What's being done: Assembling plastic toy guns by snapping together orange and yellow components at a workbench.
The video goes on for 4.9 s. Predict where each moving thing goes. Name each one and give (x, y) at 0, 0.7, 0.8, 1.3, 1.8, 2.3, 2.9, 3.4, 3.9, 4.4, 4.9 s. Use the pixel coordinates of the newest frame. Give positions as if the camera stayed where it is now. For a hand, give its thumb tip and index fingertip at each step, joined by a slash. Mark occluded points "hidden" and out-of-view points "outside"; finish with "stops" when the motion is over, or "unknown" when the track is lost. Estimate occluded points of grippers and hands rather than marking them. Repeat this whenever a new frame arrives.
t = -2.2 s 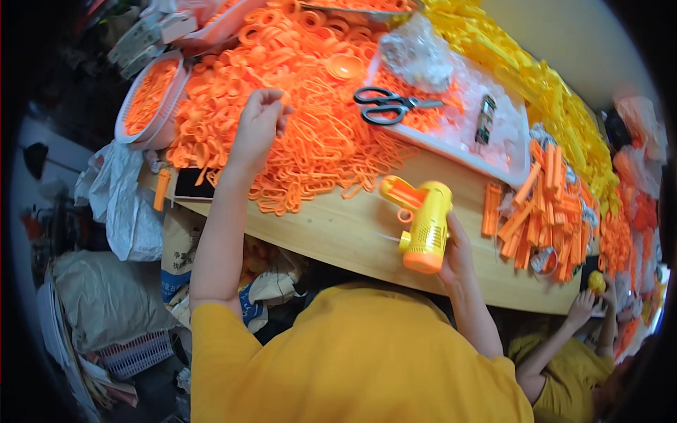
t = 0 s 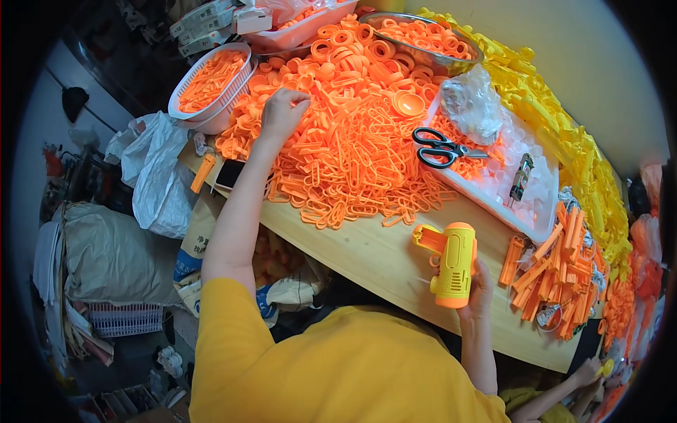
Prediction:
yellow and orange toy gun: (456, 260) (475, 252) (477, 250) (485, 251) (478, 251) (478, 251) (460, 253) (430, 252) (437, 255) stops
small orange cap: hidden (319, 104) (335, 122) (422, 234) (449, 252) (444, 254) (437, 274) (439, 278) stops
orange oval plastic frame: hidden hidden hidden hidden hidden hidden hidden (389, 214) (399, 220) (411, 227) (424, 235)
left hand: (309, 101)/(306, 96) (324, 104)/(320, 103) (342, 136)/(343, 134) (416, 227)/(421, 234) (441, 259)/(447, 245) (455, 297)/(448, 247) (397, 233)/(398, 213) (382, 220)/(386, 212) (421, 271)/(435, 263) (422, 272)/(435, 262) (412, 235)/(426, 223)
right hand: (480, 255)/(454, 245) (499, 251)/(471, 236) (499, 248)/(474, 234) (502, 249)/(479, 235) (488, 250)/(468, 233) (488, 252)/(468, 231) (468, 250)/(461, 231) (432, 261)/(425, 237) (483, 102)/(481, 93) (483, 101)/(488, 94) (500, 119)/(502, 117)

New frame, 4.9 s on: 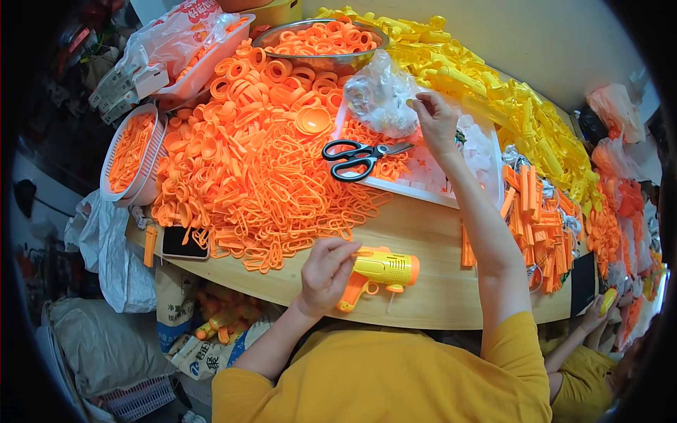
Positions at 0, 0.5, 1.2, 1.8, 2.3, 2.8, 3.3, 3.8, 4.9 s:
orange oval plastic frame: (360, 254) (352, 249) (357, 246) (363, 243) (375, 254) (377, 257) (377, 254) (372, 266) (366, 268)
small oval label plate: (416, 103) (410, 102) (377, 226) (386, 246) (378, 255) (378, 257) (377, 256) (371, 263) (366, 267)
left hand: (349, 257)/(357, 243) (346, 255)/(350, 243) (359, 227)/(362, 225) (343, 251)/(346, 240) (353, 257)/(359, 245) (358, 258)/(363, 246) (359, 261)/(365, 252) (367, 265)/(375, 258) (351, 268)/(352, 252)
right hand: (415, 101)/(417, 98) (414, 99)/(414, 95) (382, 235)/(392, 193) (403, 246)/(401, 240) (402, 254)/(397, 245) (397, 258)/(390, 248) (397, 260)/(394, 248) (383, 281)/(396, 274) (381, 263)/(387, 255)

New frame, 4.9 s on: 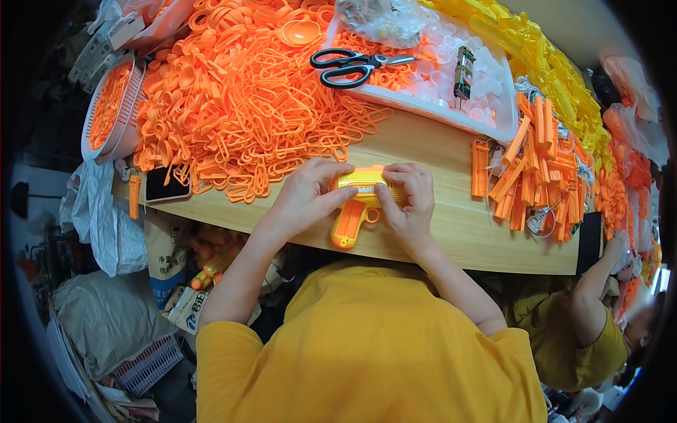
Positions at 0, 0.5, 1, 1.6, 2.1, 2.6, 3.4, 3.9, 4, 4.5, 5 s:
yellow and orange toy gun: (368, 186) (370, 185) (401, 190) (373, 204) (377, 200) stops
orange oval plastic frame: hidden hidden hidden (311, 152) (303, 151) (293, 144) (298, 132) (369, 129) (374, 138) (382, 162) (390, 168)
small oval label plate: hidden hidden hidden hidden hidden hidden (420, 15) (394, 119) (392, 133) (383, 163) (390, 170)
left hand: (348, 192)/(349, 173) (354, 189)/(353, 170) (328, 165)/(322, 145) (318, 152)/(310, 144) (297, 154)/(300, 149) (289, 154)/(286, 143) (298, 138)/(297, 127) (344, 133)/(350, 118) (347, 143)/(354, 128) (358, 165)/(364, 151) (367, 169)/(372, 159)
right hand: (382, 186)/(389, 176) (389, 191)/(403, 166) (381, 224)/(427, 149) (365, 166)/(370, 142) (399, 19)/(392, 14) (401, 20)/(403, 18) (429, 18)/(434, 14) (408, 127)/(410, 109) (405, 144)/(407, 124) (404, 171)/(399, 149) (412, 181)/(428, 160)

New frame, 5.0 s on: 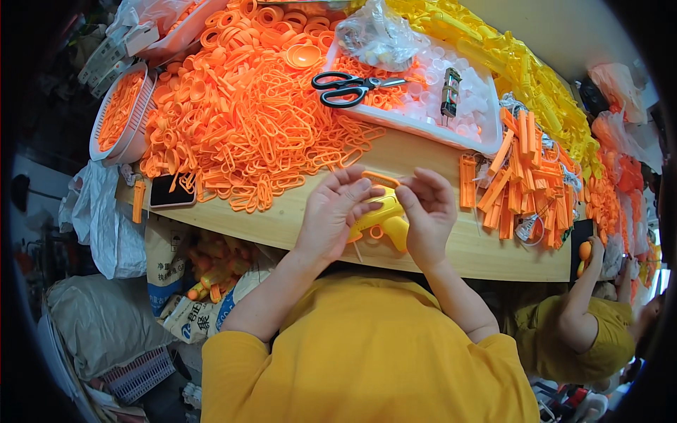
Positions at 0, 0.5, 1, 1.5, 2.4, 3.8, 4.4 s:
yellow and orange toy gun: (381, 209) (381, 208) (380, 205) (367, 208) (368, 210) hidden hidden
orange oval plastic frame: (381, 179) (376, 196) (383, 202) (373, 206) (376, 208) hidden hidden
small oval label plate: (381, 181) (376, 197) (383, 202) (373, 206) (376, 208) hidden hidden
left hand: (360, 178)/(365, 171) (371, 206)/(374, 188) (375, 212)/(377, 201) (358, 209)/(363, 189) (366, 211)/(366, 193) (366, 118)/(371, 111) (433, 28)/(438, 20)
right hand: (401, 191)/(416, 171) (402, 203)/(406, 175) (395, 199)/(394, 185) (388, 201)/(392, 189) (388, 203)/(395, 191) (474, 84)/(478, 82) (475, 63)/(474, 56)

